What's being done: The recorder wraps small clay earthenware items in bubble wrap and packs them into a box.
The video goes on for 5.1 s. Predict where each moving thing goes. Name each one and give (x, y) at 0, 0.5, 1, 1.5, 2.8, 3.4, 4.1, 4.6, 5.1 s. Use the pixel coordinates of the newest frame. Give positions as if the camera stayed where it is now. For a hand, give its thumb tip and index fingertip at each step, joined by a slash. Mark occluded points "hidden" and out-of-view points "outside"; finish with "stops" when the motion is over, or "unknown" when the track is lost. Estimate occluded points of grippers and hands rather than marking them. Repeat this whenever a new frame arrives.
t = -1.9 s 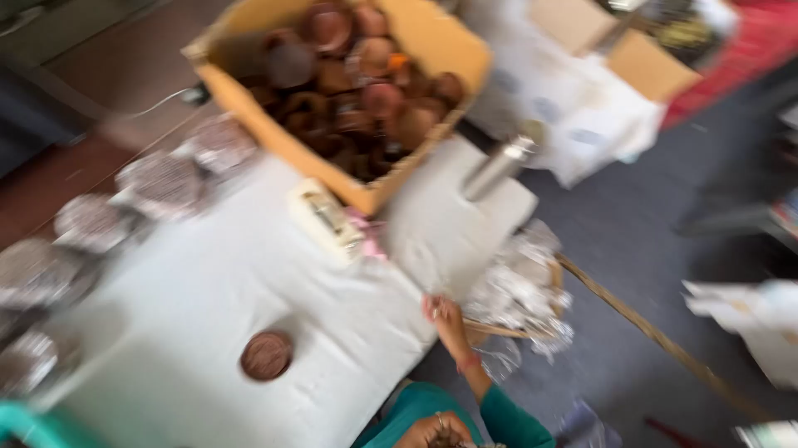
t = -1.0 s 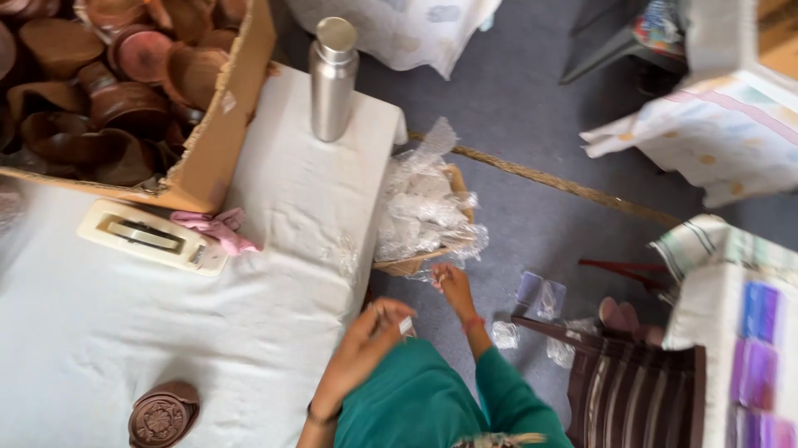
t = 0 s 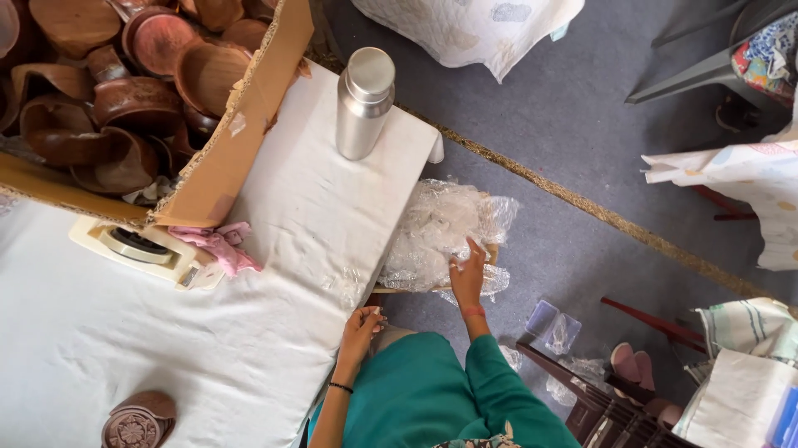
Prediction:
clear bubble wrap sheet: hidden (399, 256) (381, 286) (364, 290) (382, 285) (368, 307) (406, 320) (389, 313) (392, 320)
left hand: (377, 310)/(379, 309) (388, 293)/(393, 292) (369, 297)/(373, 295) (342, 304)/(356, 296) (334, 312)/(324, 288) (320, 325)/(273, 280) (367, 319)/(352, 280) (371, 323)/(367, 334) (339, 324)/(359, 310)
right hand: (452, 259)/(466, 238) (418, 280)/(421, 269) (419, 262)/(425, 236) (426, 242)/(435, 216) (446, 255)/(439, 253) (438, 288)/(420, 285) (415, 268)/(406, 264) (410, 280)/(407, 269) (413, 277)/(421, 271)

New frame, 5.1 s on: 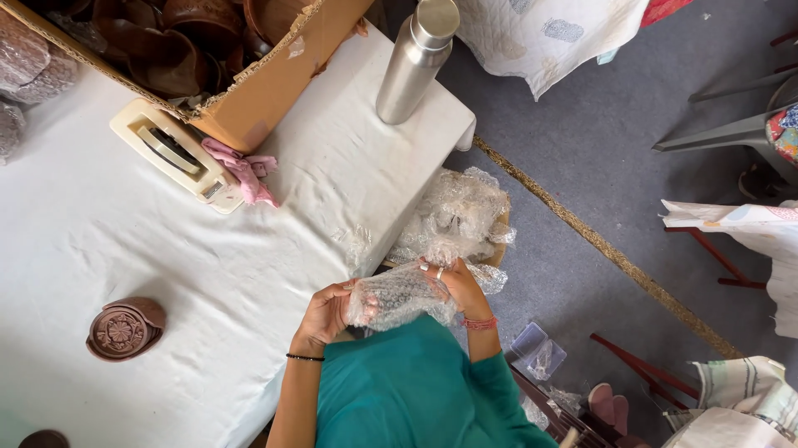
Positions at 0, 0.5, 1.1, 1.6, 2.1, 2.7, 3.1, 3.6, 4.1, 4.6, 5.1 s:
clear bubble wrap sheet: (399, 296) (380, 295) (358, 294) (346, 298) (330, 336) (249, 404) (232, 409) (198, 421) (194, 415) outside outside
left hand: (347, 287)/(369, 281) (330, 286)/(340, 275) (294, 298)/(307, 290) (289, 312)/(299, 306) (282, 332)/(289, 322) (242, 400)/(246, 384) (212, 410)/(227, 394) (167, 431)/(155, 402) (151, 421)/(144, 406) (88, 440)/(66, 432) (110, 429)/(75, 414)
right hand: (428, 265)/(436, 263) (442, 251)/(439, 257) (431, 257)/(433, 252) (420, 252)/(422, 247) (472, 255)/(472, 245) (249, 380)/(262, 380) (225, 384)/(229, 384) (199, 389)/(202, 386) (191, 372)/(200, 367) (150, 402)/(146, 394) (124, 408)/(119, 389)

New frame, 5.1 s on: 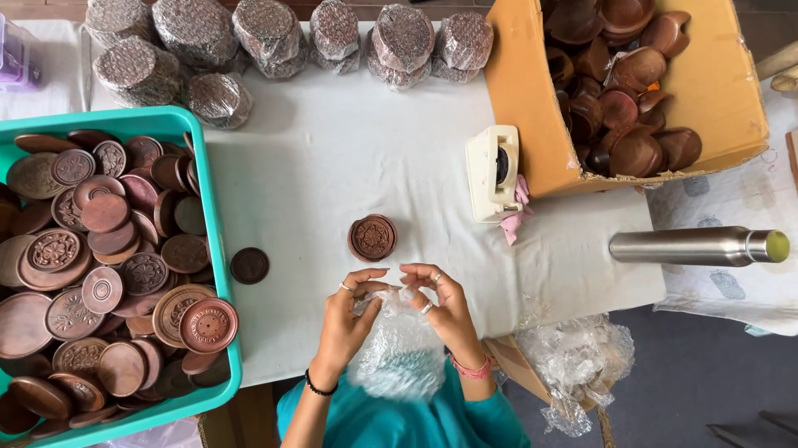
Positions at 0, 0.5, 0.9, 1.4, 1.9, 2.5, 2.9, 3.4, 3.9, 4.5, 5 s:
clear bubble wrap sheet: (397, 345) (406, 345) (379, 324) (389, 323) (391, 315) (377, 296) (386, 303) (395, 284) (382, 292) (390, 339) (398, 325)
left hand: (380, 299)/(380, 273) (387, 299)/(397, 285) (356, 301)/(360, 289) (365, 313)/(360, 279) (379, 306)/(371, 293) (330, 250)/(330, 258) (357, 292)/(349, 277) (330, 320)/(337, 307) (309, 292)/(313, 287) (362, 293)/(365, 295) (369, 332)/(368, 318)
right hand: (405, 294)/(403, 278) (436, 279)/(431, 275) (421, 262)/(417, 261) (406, 268)/(401, 268) (405, 264)/(394, 273) (404, 264)/(403, 267) (415, 236)/(411, 241) (449, 223)/(446, 228) (444, 257)/(442, 261) (383, 303)/(377, 292) (417, 269)/(413, 268)

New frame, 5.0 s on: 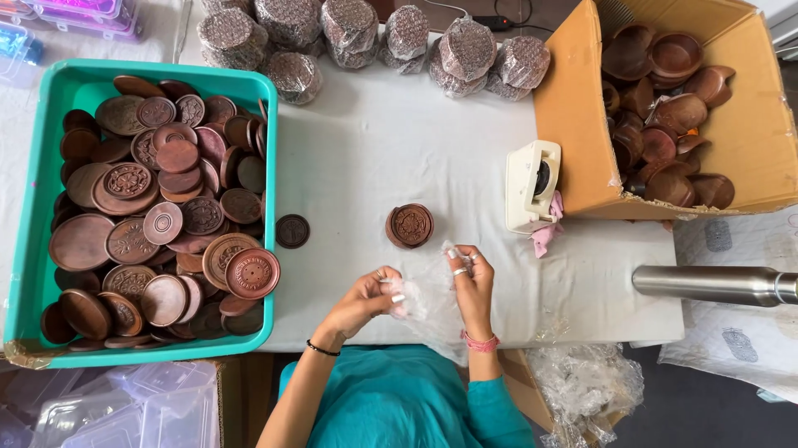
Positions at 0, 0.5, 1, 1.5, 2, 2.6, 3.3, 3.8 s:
clear bubble wrap sheet: (426, 302) (431, 272) (410, 306) (402, 300) (403, 308) (405, 306) (413, 304) (408, 317)
left hand: (399, 303)/(400, 290) (382, 256)/(385, 235) (375, 263)/(384, 263) (391, 273)/(390, 266) (382, 262)/(378, 255) (375, 244)/(370, 242) (380, 241)/(378, 239) (375, 242)/(369, 239)
right hand: (451, 253)/(447, 254) (491, 257)/(485, 255) (443, 262)/(454, 238) (416, 282)/(411, 279) (416, 279)/(418, 272) (434, 280)/(435, 283) (435, 282)/(433, 253) (453, 276)/(437, 272)

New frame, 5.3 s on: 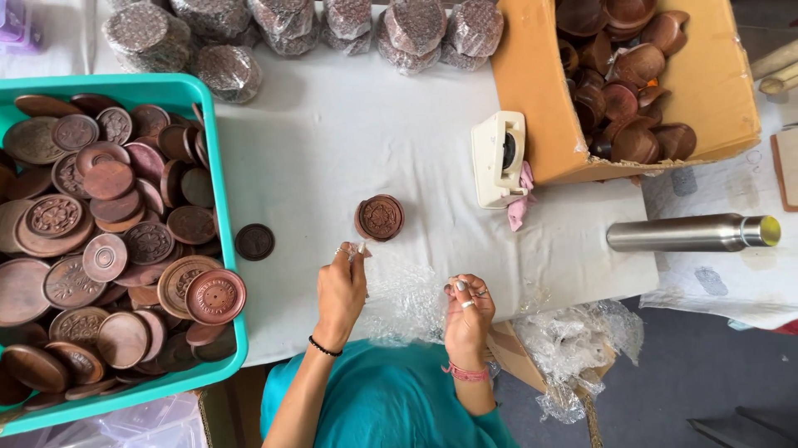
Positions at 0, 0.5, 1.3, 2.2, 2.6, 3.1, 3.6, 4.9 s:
clear bubble wrap sheet: (405, 305) (414, 301) (396, 308) (418, 278) (383, 260) (365, 261) (369, 262) (363, 265)
left hand: (360, 252)/(364, 256) (345, 250)/(345, 246) (365, 257)/(376, 266) (353, 278)/(358, 275) (320, 247)/(322, 250) (306, 253)/(289, 233) (314, 270)/(316, 262) (324, 281)/(321, 282)
right hand: (460, 284)/(464, 279) (516, 296)/(515, 291) (505, 275)/(518, 264) (467, 231)/(459, 237) (443, 221)/(437, 227) (428, 239)/(423, 229) (426, 260)/(421, 255) (411, 263)/(430, 245)

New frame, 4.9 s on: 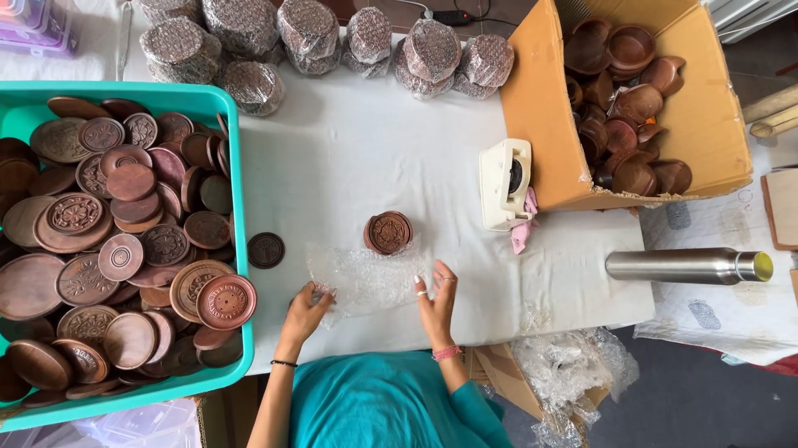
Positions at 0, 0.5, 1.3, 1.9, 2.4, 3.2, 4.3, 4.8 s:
clear bubble wrap sheet: (370, 279) (379, 282) (369, 293) (372, 288) (378, 289) (376, 290) (379, 296) (372, 293)
left hand: (331, 293)/(327, 294) (330, 293)/(333, 286) (316, 304)/(314, 287) (384, 305)/(384, 282) (394, 315)/(392, 274) (384, 323)/(386, 287) (306, 293)/(306, 294) (299, 295)/(297, 295)
right hand: (418, 279)/(437, 262) (436, 275)/(435, 272) (425, 299)/(412, 282) (419, 299)/(413, 277) (439, 308)/(436, 294) (327, 289)/(316, 283) (345, 295)/(339, 290) (440, 264)/(437, 260)

